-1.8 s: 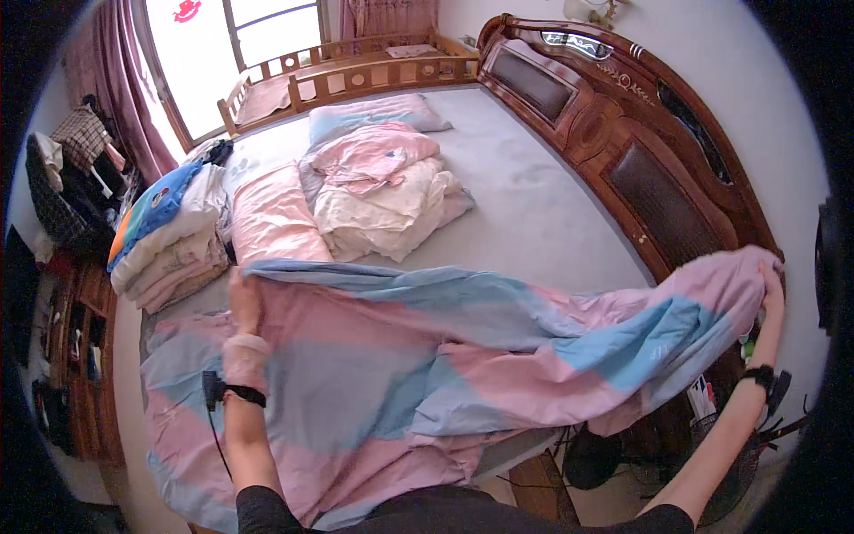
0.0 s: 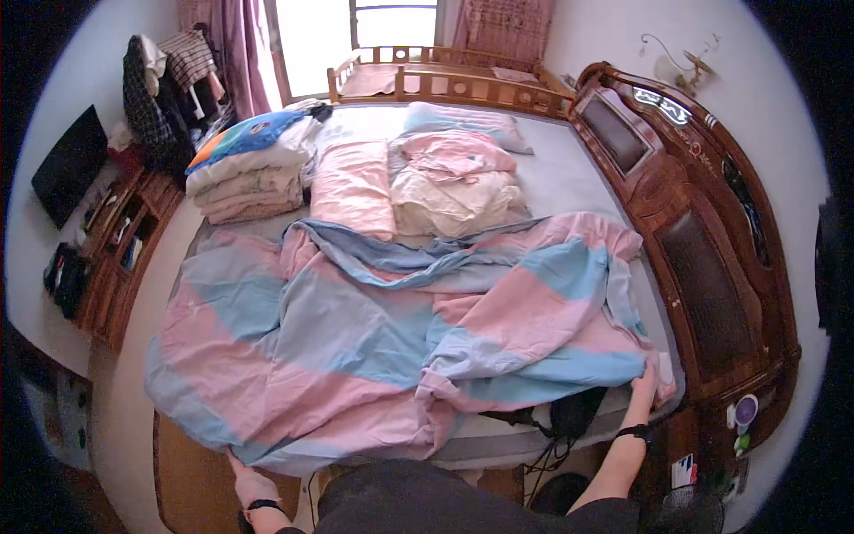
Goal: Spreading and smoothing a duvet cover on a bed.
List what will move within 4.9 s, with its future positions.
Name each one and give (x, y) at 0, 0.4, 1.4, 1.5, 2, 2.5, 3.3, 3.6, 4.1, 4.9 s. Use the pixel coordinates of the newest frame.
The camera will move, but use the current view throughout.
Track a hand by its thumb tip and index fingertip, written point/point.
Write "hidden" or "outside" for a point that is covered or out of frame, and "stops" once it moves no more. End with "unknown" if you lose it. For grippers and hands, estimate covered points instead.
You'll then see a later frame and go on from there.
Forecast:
pink and blue striped duvet cover: (407, 340) (428, 348) (458, 356) (446, 354) (431, 353) (417, 351) (408, 348) (415, 349) (385, 336) (367, 338)
left hand: (239, 456)/(234, 445) (135, 386)/(148, 375) (170, 425)/(160, 419) (142, 394)/(152, 385) (175, 422)/(171, 433) (188, 363)/(186, 357) (352, 325)/(338, 309) (358, 328)/(345, 309) (360, 328)/(345, 310) (230, 260)/(232, 260)
right hand: (634, 375)/(645, 360) (769, 317)/(763, 310) (749, 405)/(743, 401) (760, 380)/(755, 374) (757, 428)/(752, 436) (721, 383)/(729, 396) (422, 287)/(420, 274) (470, 242)/(477, 241) (416, 309)/(408, 296) (423, 318)/(413, 303)

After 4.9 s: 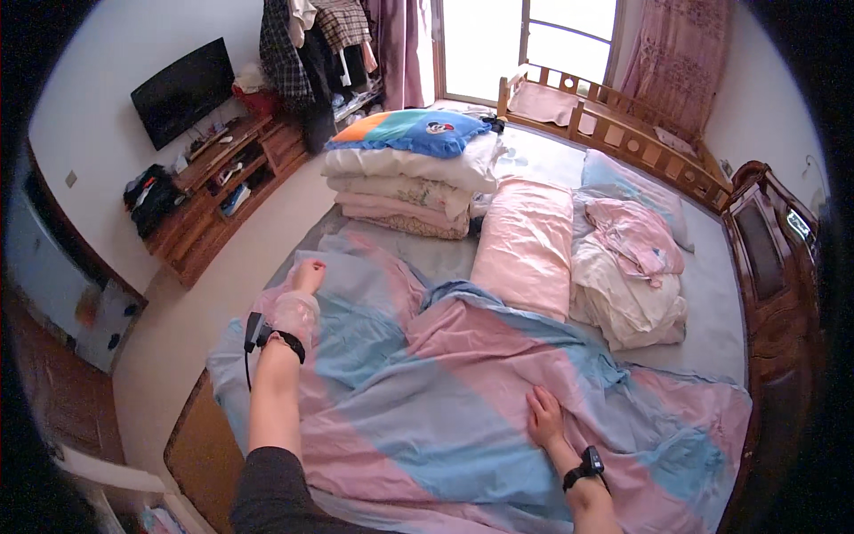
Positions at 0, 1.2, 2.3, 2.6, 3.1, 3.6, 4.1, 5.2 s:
pink and blue striped duvet cover: (460, 407) (437, 395) (465, 397) (467, 400) (477, 400) (501, 408) (522, 421) (525, 429)
left hand: (322, 267)/(324, 265) (235, 220)/(227, 223) (419, 296)/(421, 287) (406, 267)/(412, 259) (418, 276)/(422, 266) (444, 324)/(447, 299) (472, 393)/(479, 373) (471, 396)/(478, 378)
right hand: (533, 412)/(530, 394) (529, 418)/(528, 400) (534, 421)/(534, 401) (532, 422)/(530, 404) (531, 424)/(531, 405) (530, 425)/(529, 407) (522, 417)/(522, 394) (661, 363)/(664, 361)

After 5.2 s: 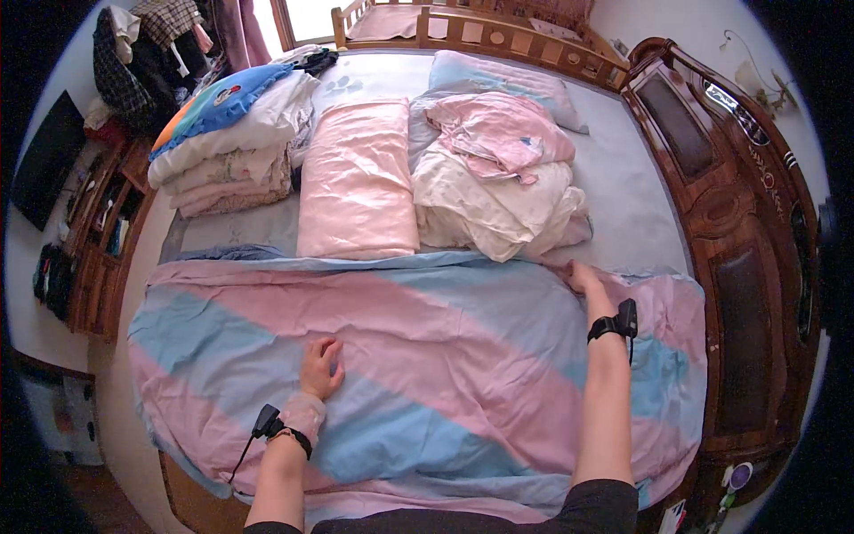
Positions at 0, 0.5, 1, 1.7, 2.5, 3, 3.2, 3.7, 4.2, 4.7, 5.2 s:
pink and blue striped duvet cover: (420, 374) (400, 382) (407, 380) (402, 372) (430, 367) (448, 370) (444, 370) (447, 371) (450, 365) (446, 363) (426, 366)
right hand: (554, 265)/(558, 262) (580, 297)/(583, 303) (545, 275)/(547, 273) (508, 274)/(510, 260) (552, 298)/(556, 286) (625, 280)/(623, 278) (593, 296)/(600, 298) (627, 268)/(639, 266) (555, 305)/(572, 291) (499, 359)/(516, 335) (468, 388)/(480, 364)

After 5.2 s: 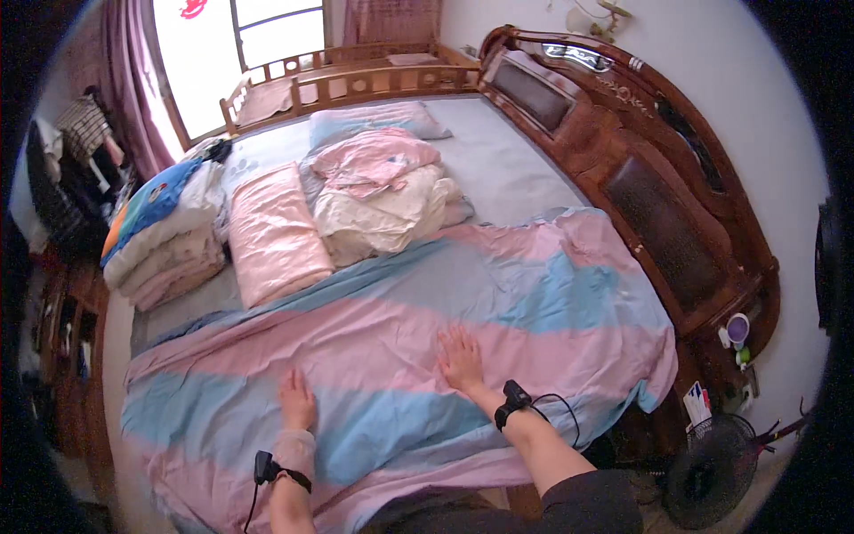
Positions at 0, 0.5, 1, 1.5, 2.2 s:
pink and blue striped duvet cover: (400, 360) (334, 382) (319, 394) (411, 362) (426, 369)
left hand: (309, 393)/(301, 374) outside outside outside/(274, 527) (148, 515)/(154, 504)
right hand: (438, 361)/(439, 336) (452, 364)/(449, 343) (535, 454)/(530, 452) (627, 408)/(620, 424) (628, 415)/(619, 409)

